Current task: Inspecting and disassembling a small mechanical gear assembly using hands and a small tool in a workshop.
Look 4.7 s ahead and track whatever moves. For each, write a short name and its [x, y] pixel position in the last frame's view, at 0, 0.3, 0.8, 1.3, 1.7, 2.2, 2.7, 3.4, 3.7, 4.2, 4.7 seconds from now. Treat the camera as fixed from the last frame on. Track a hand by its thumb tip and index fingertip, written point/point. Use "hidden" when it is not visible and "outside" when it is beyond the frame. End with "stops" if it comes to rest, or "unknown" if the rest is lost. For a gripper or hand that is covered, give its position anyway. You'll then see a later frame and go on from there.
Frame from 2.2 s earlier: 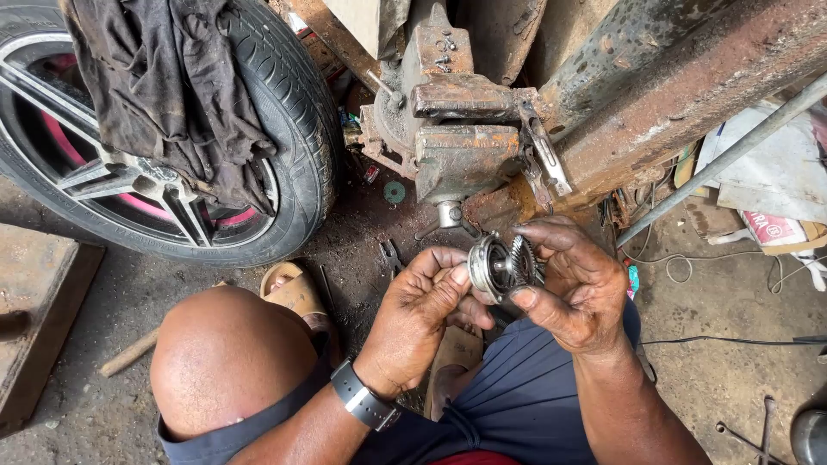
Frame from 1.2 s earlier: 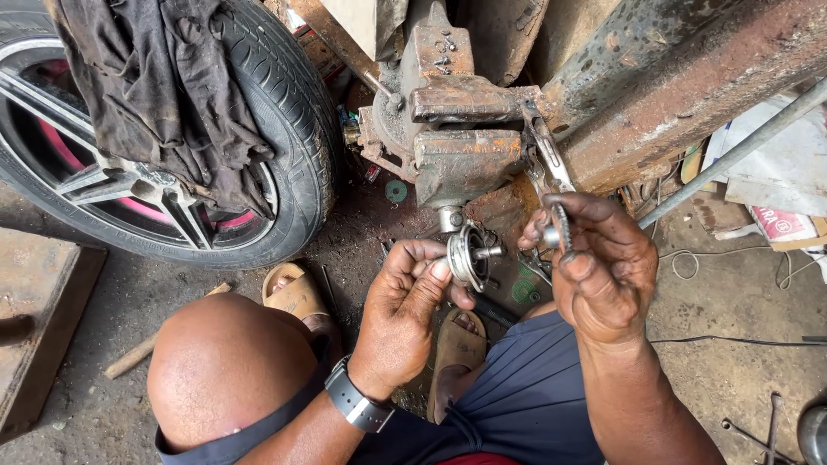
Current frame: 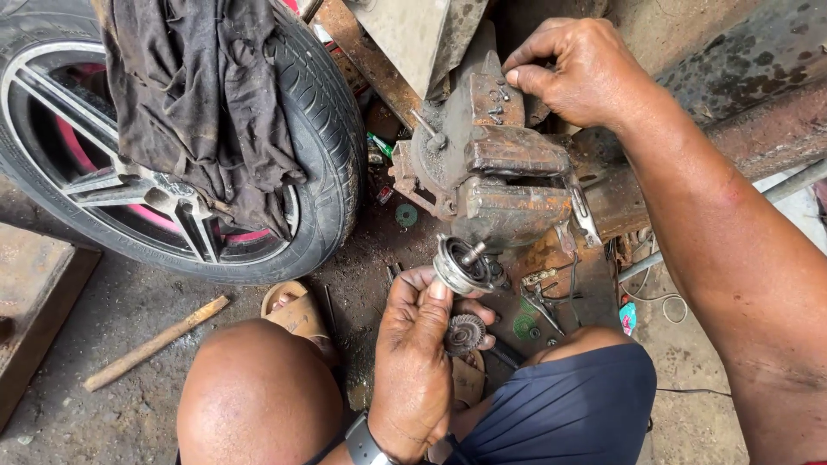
silver bearing housing with spindle shaft: [463, 265] [470, 264] [466, 260] [489, 275] [497, 291] [505, 296] [602, 354] [561, 342] [545, 332] [531, 320] [538, 327]
round steel bevel gear: [464, 335] [470, 330] [463, 324] [481, 333] [488, 350] hidden hidden [525, 399] [510, 399] [504, 388] [506, 387]
left hand: [443, 284]/[455, 282] [450, 283]/[460, 280] [443, 279]/[451, 277] [469, 295]/[472, 288] [478, 308]/[482, 304] [483, 317]/[482, 308] [598, 407]/[589, 419] [533, 356]/[537, 345] [519, 341]/[520, 327] [507, 330]/[506, 325] [509, 331]/[508, 326]
right hand: [512, 74]/[509, 67] [514, 79]/[503, 75] [560, 56]/[556, 53] [542, 266]/[544, 258] [521, 307]/[526, 285] [540, 301]/[536, 285] [605, 361]/[626, 339] [605, 350]/[615, 339] [597, 341]/[600, 329] [588, 321]/[584, 312] [573, 334]/[575, 330]

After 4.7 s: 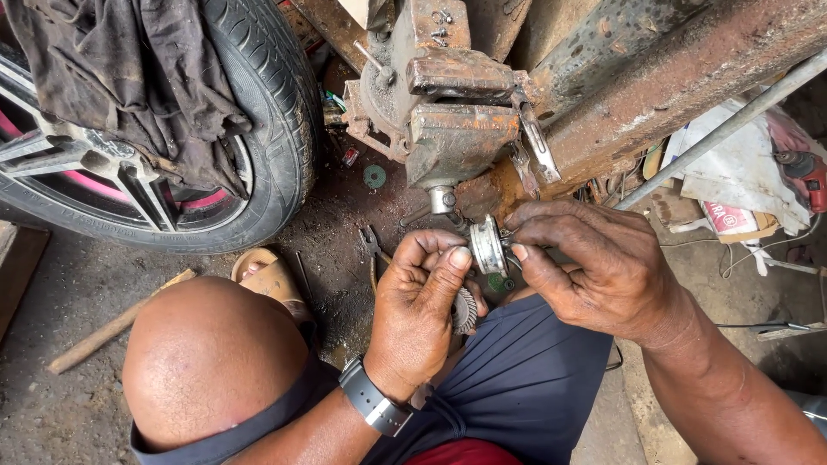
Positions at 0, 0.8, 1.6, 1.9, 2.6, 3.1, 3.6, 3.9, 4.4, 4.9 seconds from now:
silver bearing housing with spindle shaft: [488, 245] [490, 251] [478, 253] [473, 250] [472, 256] stops
round steel bevel gear: [463, 310] [463, 308] [442, 292] [438, 291] [431, 293] stops
left hand: [463, 254]/[464, 252] [461, 254]/[463, 250] [450, 233]/[447, 244] [447, 232]/[445, 241] stops
right hand: [520, 243]/[522, 240] [520, 245]/[525, 257] [507, 263]/[504, 266] [496, 262]/[497, 262] [492, 274]/[497, 263] [490, 280]/[496, 269] [484, 279]/[493, 265] [480, 278]/[492, 267] [483, 272]/[494, 268] [478, 280]/[502, 272]

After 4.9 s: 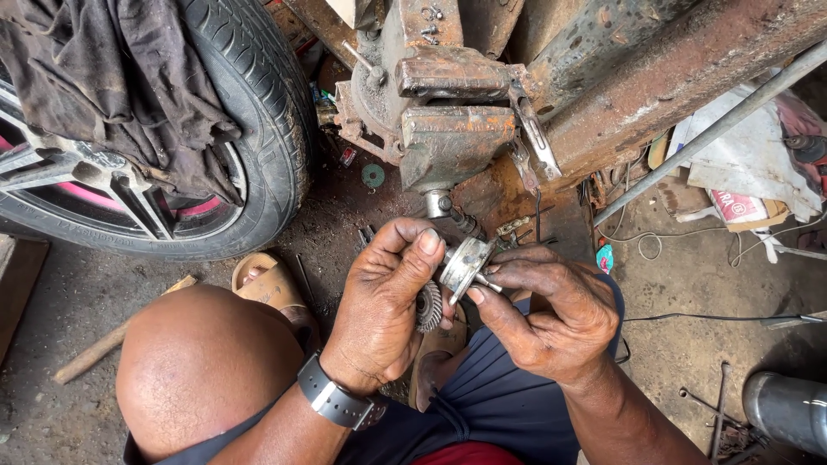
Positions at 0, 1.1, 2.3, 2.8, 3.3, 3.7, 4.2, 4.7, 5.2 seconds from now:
silver bearing housing with spindle shaft: [465, 267] [438, 237] [436, 239] [442, 243] [455, 254] [456, 257] [463, 263] stops
round steel bevel gear: [428, 306] [417, 275] [414, 310] [460, 295] [507, 287] [499, 287] [495, 287] stops
left hand: [435, 239]/[437, 250] [405, 217]/[408, 227] [403, 218]/[406, 227] [412, 219]/[412, 230] [424, 230]/[428, 238] [423, 231]/[430, 232] [431, 239]/[435, 238] [435, 242]/[438, 238] [436, 243]/[440, 242]
right hand: [472, 286]/[497, 277] [421, 304]/[442, 289] [418, 331]/[429, 282] [462, 327]/[477, 272] [513, 327]/[534, 263] [509, 326]/[520, 260] [497, 318]/[522, 262] [490, 316]/[518, 262] [487, 313]/[514, 262]

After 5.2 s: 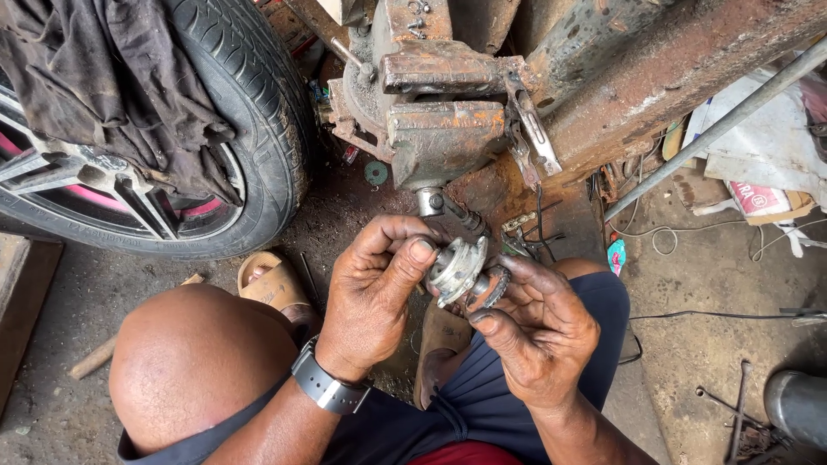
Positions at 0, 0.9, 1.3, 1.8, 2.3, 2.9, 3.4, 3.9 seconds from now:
round steel bevel gear: [488, 288] [473, 268] [477, 264] [478, 300] [479, 299] [495, 297] [493, 300] [491, 303]
left hand: [427, 247]/[432, 245] [420, 242]/[422, 247] [430, 247]/[430, 250] [439, 251]/[444, 253] [431, 277]/[462, 235] [467, 311]/[476, 242] [462, 301]/[469, 242] [467, 302]/[467, 249]
right hand: [482, 318]/[512, 265] [466, 297]/[493, 240] [465, 297]/[488, 235] [455, 326]/[507, 279] [454, 319]/[511, 282] [472, 321]/[518, 276] [471, 327]/[519, 280] [471, 329]/[513, 280]

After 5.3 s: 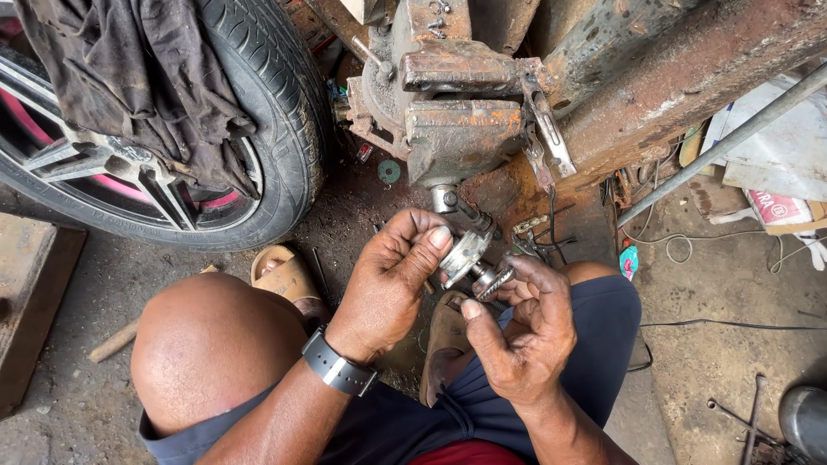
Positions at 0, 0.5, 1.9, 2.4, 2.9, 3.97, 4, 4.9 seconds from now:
silver bearing housing with spindle shaft: [464, 256] [459, 247] [465, 251] [472, 257] [472, 258] [480, 274] [480, 274] [479, 283]
round steel bevel gear: [492, 282] [431, 312] hidden hidden hidden hidden hidden [437, 320]
left hand: [446, 236]/[450, 248] [438, 227]/[446, 231] [436, 232]/[443, 228] [446, 237]/[453, 233] [445, 240]/[452, 233] [451, 260]/[459, 250] [451, 260]/[459, 251] [450, 268]/[461, 255]
right hand: [474, 307]/[515, 263] [420, 343]/[449, 303] [477, 253]/[486, 249] [493, 255]/[496, 262] [500, 256]/[504, 258] [495, 285]/[504, 278] [495, 286]/[504, 280] [491, 305]/[503, 293]

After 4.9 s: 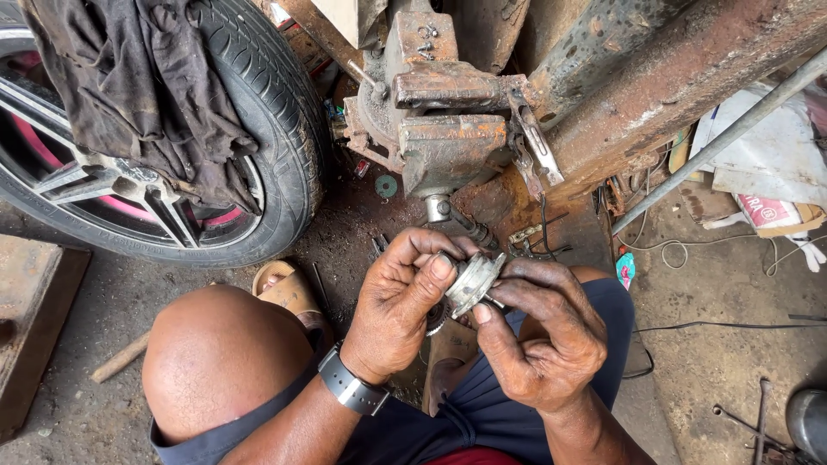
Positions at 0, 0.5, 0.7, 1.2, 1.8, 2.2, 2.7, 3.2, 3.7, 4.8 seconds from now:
round steel bevel gear: [435, 319] [436, 323] [436, 322] [437, 323] [436, 324] [439, 324] [438, 326] [437, 320] [435, 312] [526, 306]
right hand: [487, 304]/[497, 292] [488, 304]/[494, 290] [485, 306]/[496, 291] [492, 314]/[499, 294] [489, 317]/[502, 292] [496, 322]/[503, 293] [488, 320]/[502, 295] [488, 328]/[514, 302] [448, 322]/[441, 311] [546, 345]/[556, 284]

